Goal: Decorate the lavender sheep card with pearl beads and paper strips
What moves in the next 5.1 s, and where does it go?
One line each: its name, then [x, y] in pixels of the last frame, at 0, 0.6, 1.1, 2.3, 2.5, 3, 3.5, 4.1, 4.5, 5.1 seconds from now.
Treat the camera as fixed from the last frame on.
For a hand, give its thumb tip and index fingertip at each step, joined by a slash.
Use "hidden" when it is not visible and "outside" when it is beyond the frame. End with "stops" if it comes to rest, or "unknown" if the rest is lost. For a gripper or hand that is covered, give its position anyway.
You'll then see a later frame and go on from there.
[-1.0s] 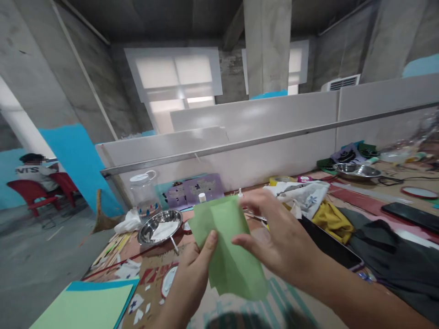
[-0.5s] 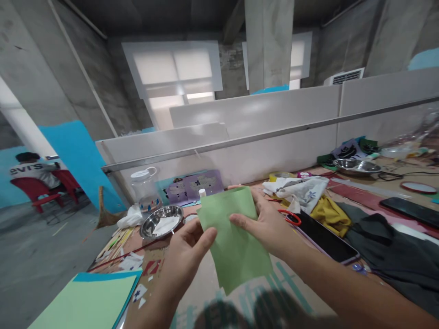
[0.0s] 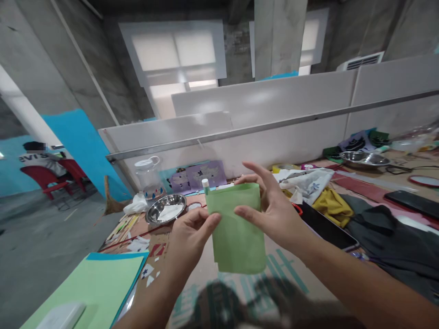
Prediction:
folded light green paper: [237, 228] [253, 261] [247, 247] [246, 250] [245, 249] [247, 252] [247, 253] [246, 252] [248, 246] [247, 246]
left hand: [222, 214]/[214, 227] [231, 225]/[237, 225] [231, 221]/[232, 220] [228, 221]/[232, 223] [228, 221]/[231, 223] [229, 220]/[235, 225] [227, 220]/[233, 226] [227, 221]/[232, 227] [231, 223]/[237, 222] [231, 223]/[238, 222]
right hand: [234, 209]/[239, 169] [237, 213]/[240, 219] [239, 205]/[241, 209] [233, 210]/[234, 214] [233, 212]/[236, 216] [233, 212]/[236, 216] [233, 213]/[237, 216] [233, 213]/[236, 215] [235, 211]/[240, 212] [235, 211]/[239, 213]

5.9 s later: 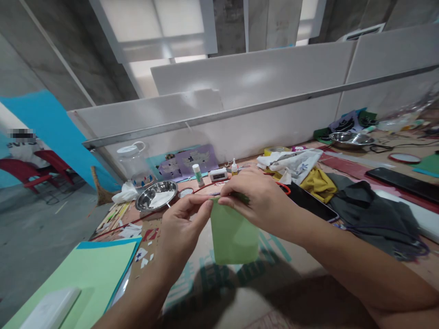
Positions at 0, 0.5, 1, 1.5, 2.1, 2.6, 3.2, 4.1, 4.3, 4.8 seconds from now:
folded light green paper: [234, 229] [234, 230] [235, 230] [234, 231] [234, 219] [230, 218] [214, 195] [227, 213] [226, 215] [224, 215]
left hand: [211, 200]/[212, 201] [211, 201]/[212, 201] [211, 203]/[212, 201] [210, 203]/[211, 202] [216, 207]/[225, 207] [210, 204]/[216, 207] [194, 191]/[196, 199] [198, 198]/[199, 196] stops
right hand: [219, 198]/[223, 201] [218, 199]/[222, 201] [218, 199]/[223, 201] [218, 199]/[222, 200] [227, 187]/[231, 188] [226, 185]/[230, 163] [213, 202]/[211, 190] [217, 188]/[219, 186] stops

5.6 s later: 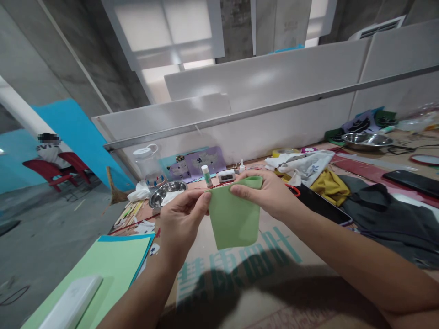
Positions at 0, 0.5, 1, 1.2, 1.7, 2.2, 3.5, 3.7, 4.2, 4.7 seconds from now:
folded light green paper: [235, 214] [235, 210] [235, 210] [235, 211] [235, 209] [234, 210] [235, 207] [235, 207] [235, 207] [229, 199]
left hand: [210, 195]/[211, 194] [209, 195]/[210, 193] [209, 194]/[210, 193] [209, 193]/[210, 194] [209, 193]/[210, 192] [209, 193]/[210, 193] [217, 199]/[220, 201] [216, 199]/[219, 203] [217, 198]/[218, 204] [209, 196]/[209, 201]

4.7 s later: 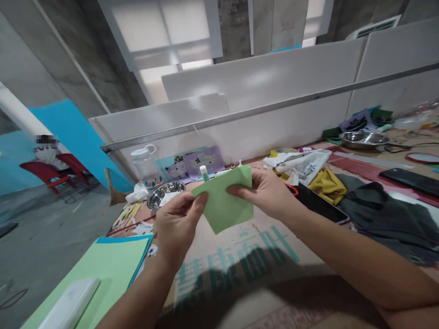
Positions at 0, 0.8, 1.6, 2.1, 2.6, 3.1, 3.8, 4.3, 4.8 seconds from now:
folded light green paper: [226, 199] [226, 201] [227, 198] [220, 194] [221, 198] [233, 213] [230, 213] [235, 234] [234, 240]
left hand: [206, 196]/[206, 201] [206, 196]/[206, 202] [212, 196]/[214, 195] [209, 192]/[207, 190] [208, 192]/[207, 191] [209, 195]/[211, 195] [205, 195]/[208, 196] [222, 199]/[222, 204] [218, 210]/[218, 216]
right hand: [225, 193]/[224, 187] [226, 190]/[224, 187] [226, 189]/[226, 184] [227, 190]/[220, 182] [227, 191]/[221, 184] [227, 183]/[230, 185] [227, 185]/[229, 187] [224, 202]/[230, 206] [229, 219]/[231, 216]

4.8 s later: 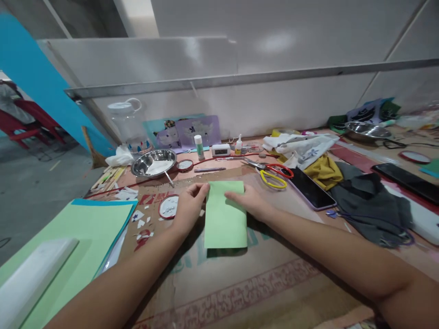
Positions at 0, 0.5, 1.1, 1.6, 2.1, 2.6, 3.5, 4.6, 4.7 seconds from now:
folded light green paper: [226, 215] [232, 212] [231, 213] [232, 213] [232, 213] [228, 208] [223, 196] [209, 181] [211, 183]
right hand: [223, 194]/[224, 191] [230, 182]/[230, 187] [228, 185]/[230, 188] [228, 185]/[231, 188] [228, 185]/[230, 187] [224, 194]/[224, 191] [226, 187]/[226, 185] stops

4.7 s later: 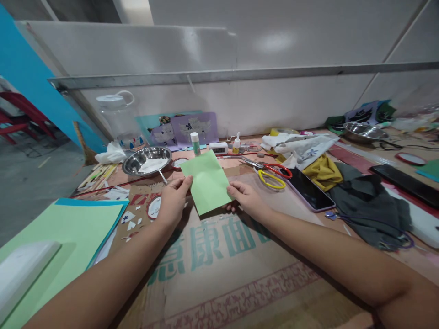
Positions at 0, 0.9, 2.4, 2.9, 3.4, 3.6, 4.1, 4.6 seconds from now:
folded light green paper: [206, 183] [222, 200] [225, 211] [225, 211] [226, 211] [226, 210] [224, 210] [217, 205]
left hand: [194, 176]/[195, 180] [211, 189]/[208, 197] [209, 185]/[206, 190] [209, 184]/[207, 189] [209, 185]/[207, 190] [209, 185]/[207, 190] [207, 183]/[206, 187] [205, 184]/[205, 185]
right hand: [222, 188]/[221, 192] [233, 176]/[229, 182] [225, 184]/[225, 185] [225, 183]/[226, 185] [226, 183]/[227, 186] [232, 177]/[230, 188] [229, 181]/[232, 190] [223, 187]/[224, 190]

